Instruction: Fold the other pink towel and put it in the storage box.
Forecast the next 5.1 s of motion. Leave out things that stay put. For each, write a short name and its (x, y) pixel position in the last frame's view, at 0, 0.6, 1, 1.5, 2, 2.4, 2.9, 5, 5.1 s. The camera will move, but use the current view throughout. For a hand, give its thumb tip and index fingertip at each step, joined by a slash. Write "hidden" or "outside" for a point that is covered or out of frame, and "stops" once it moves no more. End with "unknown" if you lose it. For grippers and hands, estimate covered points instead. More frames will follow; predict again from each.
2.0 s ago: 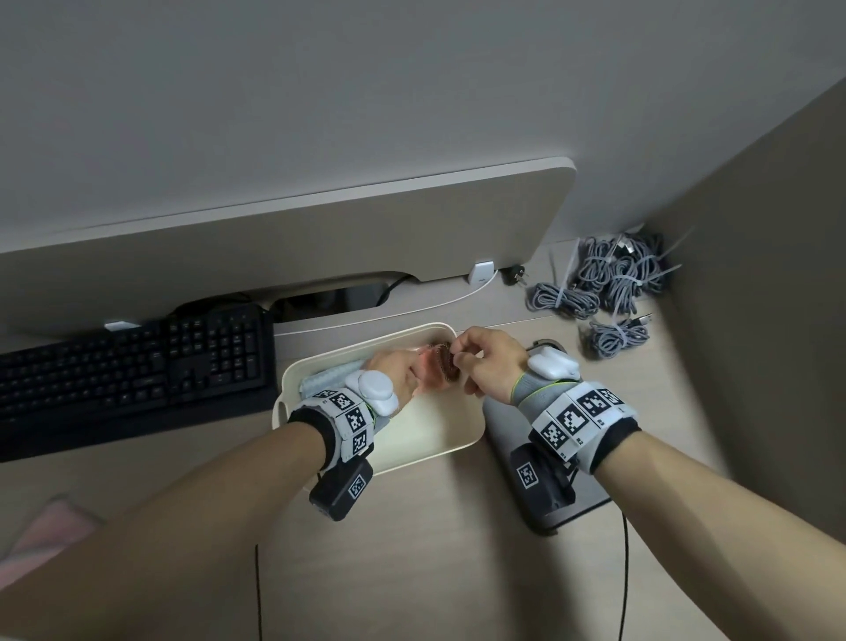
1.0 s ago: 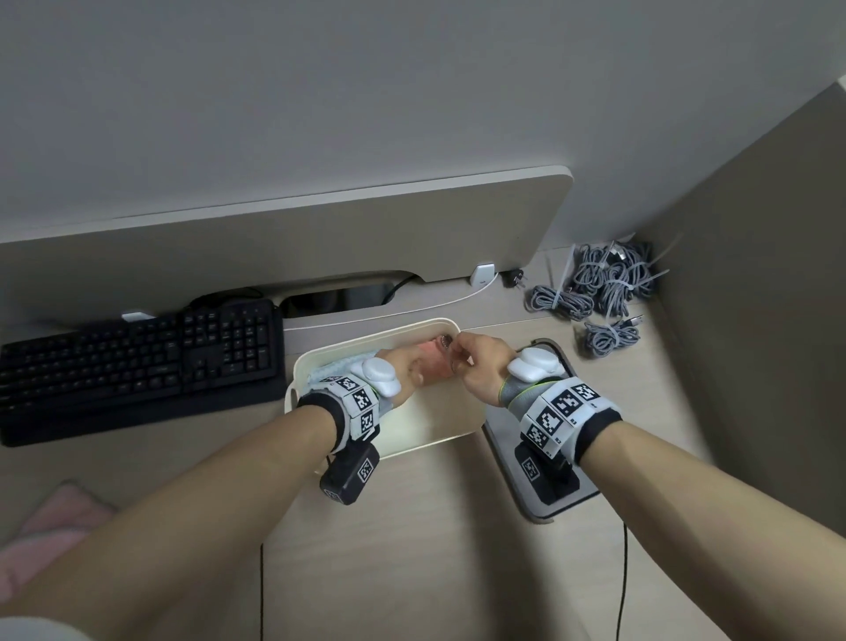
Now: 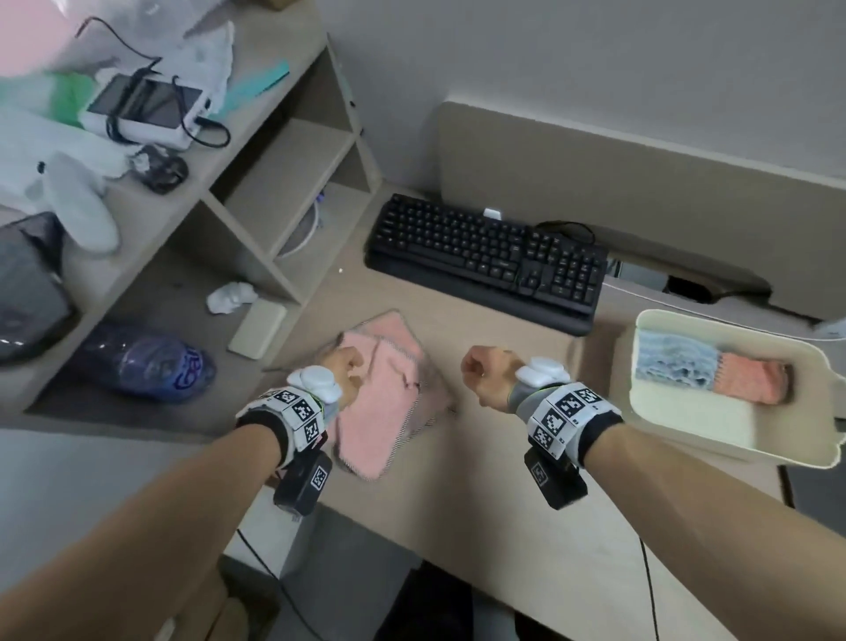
pink towel with gray trim: (378, 403) (366, 402) (364, 403) (407, 384) (460, 378) (474, 384) (471, 356) (490, 430) (489, 429)
left hand: (355, 383)/(362, 373) (333, 375)/(339, 372) (332, 366)/(335, 363) (352, 359)/(362, 356) (407, 359)/(419, 354) (405, 358)/(423, 352) (400, 337)/(403, 326) unknown
right hand: (464, 375)/(462, 383) (379, 362)/(404, 385) (392, 369)/(407, 389) (470, 371)/(474, 375) (524, 378)/(519, 383) (522, 373)/(537, 391) (547, 336)/(555, 341) (544, 414)/(548, 404) (537, 415)/(543, 409)

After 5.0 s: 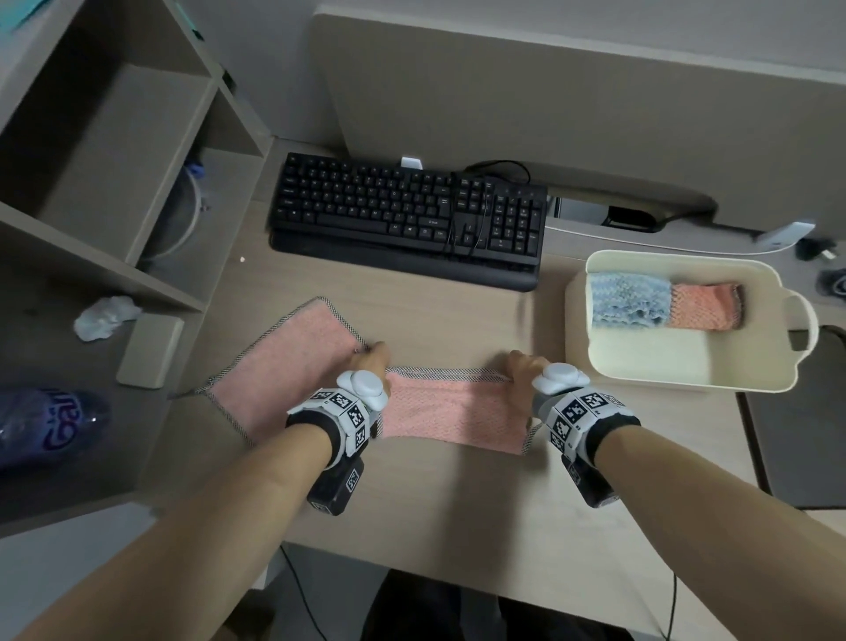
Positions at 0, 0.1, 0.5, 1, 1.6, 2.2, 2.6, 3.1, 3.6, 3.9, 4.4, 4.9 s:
pink towel with gray trim: (453, 410) (452, 410) (451, 403) (446, 376) (438, 372) (431, 357) (439, 404) (441, 400) (443, 398) (436, 400) (461, 344) (461, 368)
right hand: (508, 383)/(511, 370) (501, 386)/(507, 377) (529, 377)/(506, 371) (512, 364)/(519, 367) (525, 350)/(515, 368) (512, 358)/(503, 354) (504, 401)/(502, 402) (501, 398)/(512, 372) (490, 383)/(498, 376) (503, 370)/(484, 363) (477, 317)/(458, 315) (520, 287)/(499, 269)

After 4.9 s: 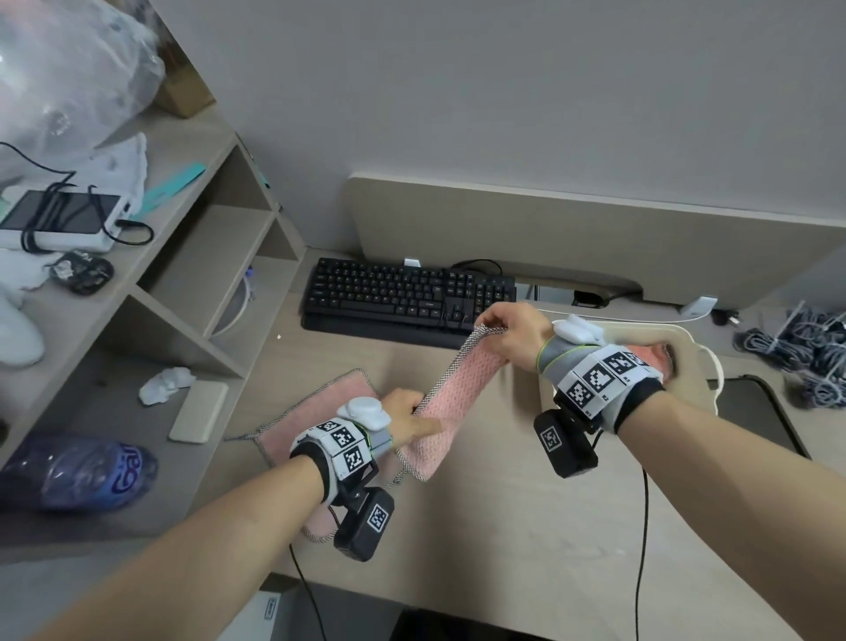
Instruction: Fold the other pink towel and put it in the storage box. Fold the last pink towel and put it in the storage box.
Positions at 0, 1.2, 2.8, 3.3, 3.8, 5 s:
pink towel with gray trim: (452, 399) (466, 398) (597, 395) (576, 401) stops
pink towel with gray trim: (317, 420) (317, 420) (317, 420) (317, 420) (317, 420) (354, 460)
left hand: (452, 423)/(420, 429) (457, 357)/(468, 395) (573, 362)/(578, 367) unknown
right hand: (490, 341)/(475, 330) (464, 409)/(469, 381) unknown

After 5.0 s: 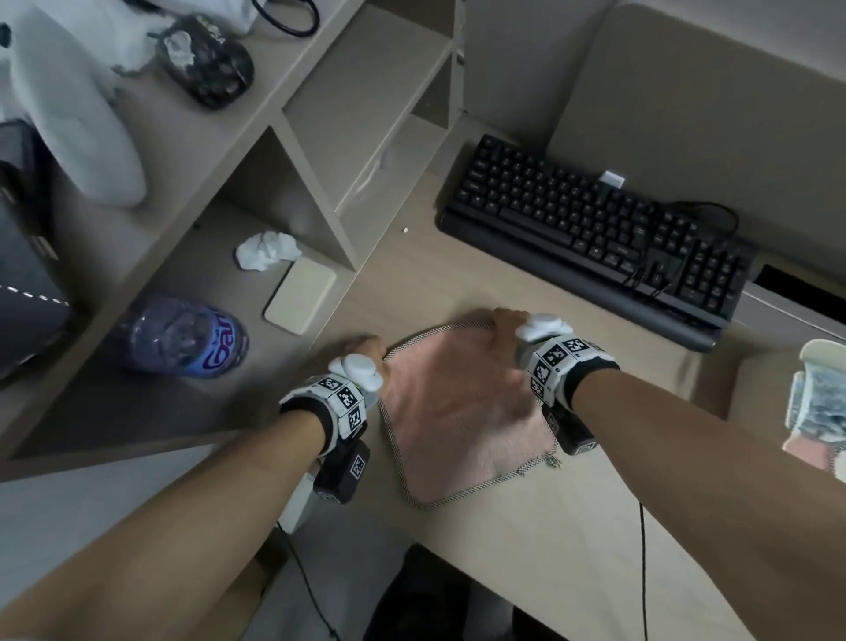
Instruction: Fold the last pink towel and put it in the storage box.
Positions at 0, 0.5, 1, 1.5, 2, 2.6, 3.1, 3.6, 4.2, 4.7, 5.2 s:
pink towel with gray trim: (463, 410) (459, 334) (504, 410) (519, 456) (518, 442) (515, 445) (534, 370) (531, 429) (530, 422) (538, 424) (479, 414)
left hand: (380, 363)/(379, 356) (392, 314)/(391, 306) (417, 431)/(434, 432) (442, 453)/(453, 446) (452, 400)/(450, 393) (456, 409)/(452, 390) (460, 366)/(465, 356) (458, 422)/(496, 413) (471, 394)/(451, 371) (523, 451)/(544, 429) (435, 398)/(442, 396)
right hand: (493, 338)/(496, 331) (525, 289)/(508, 295) (596, 404)/(588, 416) (622, 463)/(606, 449) (592, 422)/(597, 429) (597, 422)/(575, 400) (614, 380)/(629, 377) (609, 450)/(610, 436) (606, 433)/(626, 410) (588, 427)/(598, 419) (496, 396)/(504, 374)

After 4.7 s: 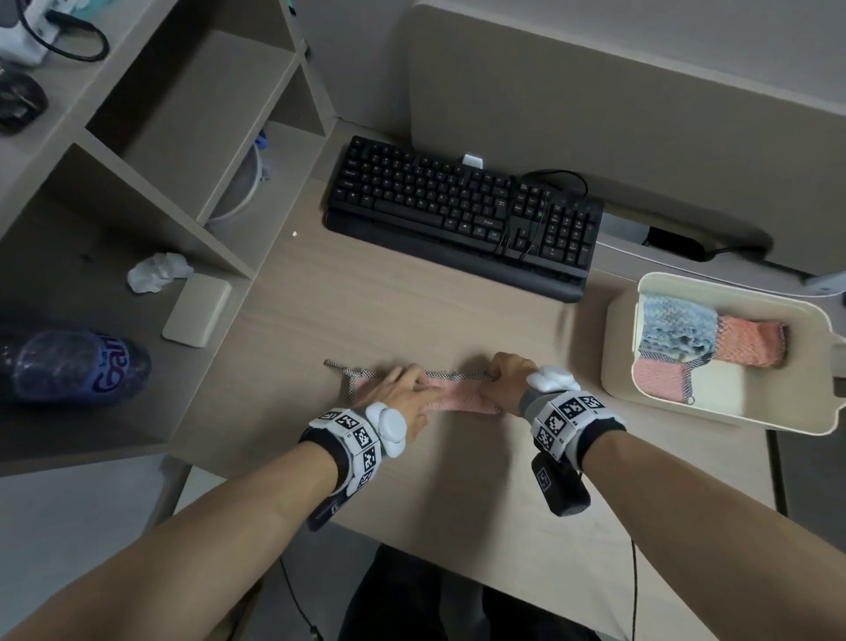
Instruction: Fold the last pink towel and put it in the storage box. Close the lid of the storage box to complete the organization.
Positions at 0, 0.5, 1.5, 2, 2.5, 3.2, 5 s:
pink towel with gray trim: (439, 393) (388, 389) (397, 394) (426, 381) (580, 373) (656, 362) (634, 375)
dark gray storage box lid: (812, 478) (812, 478) (812, 478) (812, 478) (812, 478) (812, 478) outside
left hand: (421, 417)/(441, 395) (334, 383)/(342, 381) (367, 353)/(333, 372) (395, 390)/(387, 382) (645, 413)/(631, 394) (731, 365)/(723, 346) outside
right hand: (478, 385)/(491, 378) (377, 368)/(388, 348) (391, 378)/(410, 367) (438, 376)/(443, 372) (667, 372)/(673, 341) outside outside

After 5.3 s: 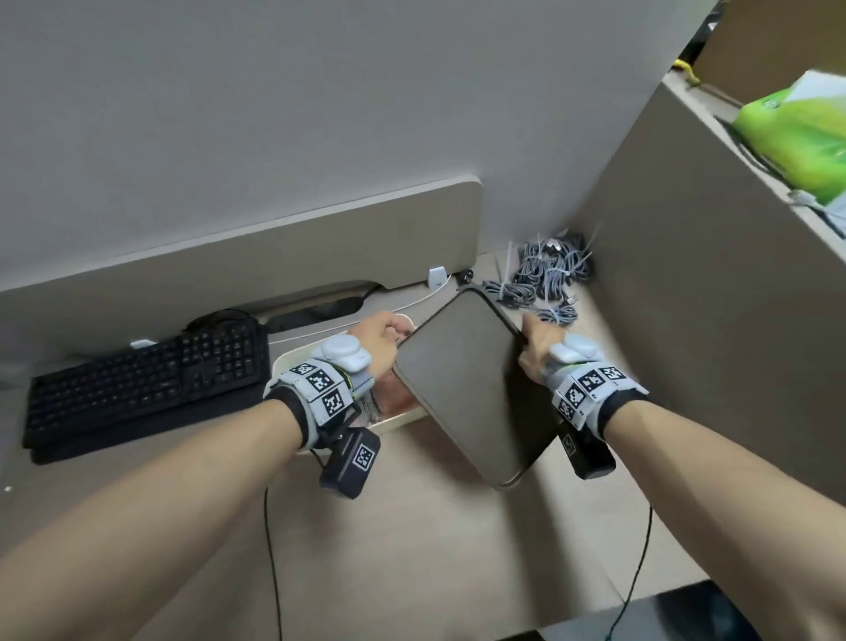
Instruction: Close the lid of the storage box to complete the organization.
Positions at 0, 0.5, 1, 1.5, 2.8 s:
dark gray storage box lid: (478, 386) (333, 388) (340, 369) (355, 384) (363, 384)
left hand: (398, 331)/(412, 338) (256, 370)/(254, 379) (263, 366)/(260, 388) (272, 363)/(265, 372) (283, 364)/(273, 375)
right hand: (525, 353)/(526, 336) (372, 345)/(386, 327) (394, 353)/(406, 348) (410, 359)/(421, 350) (436, 381)/(430, 372)

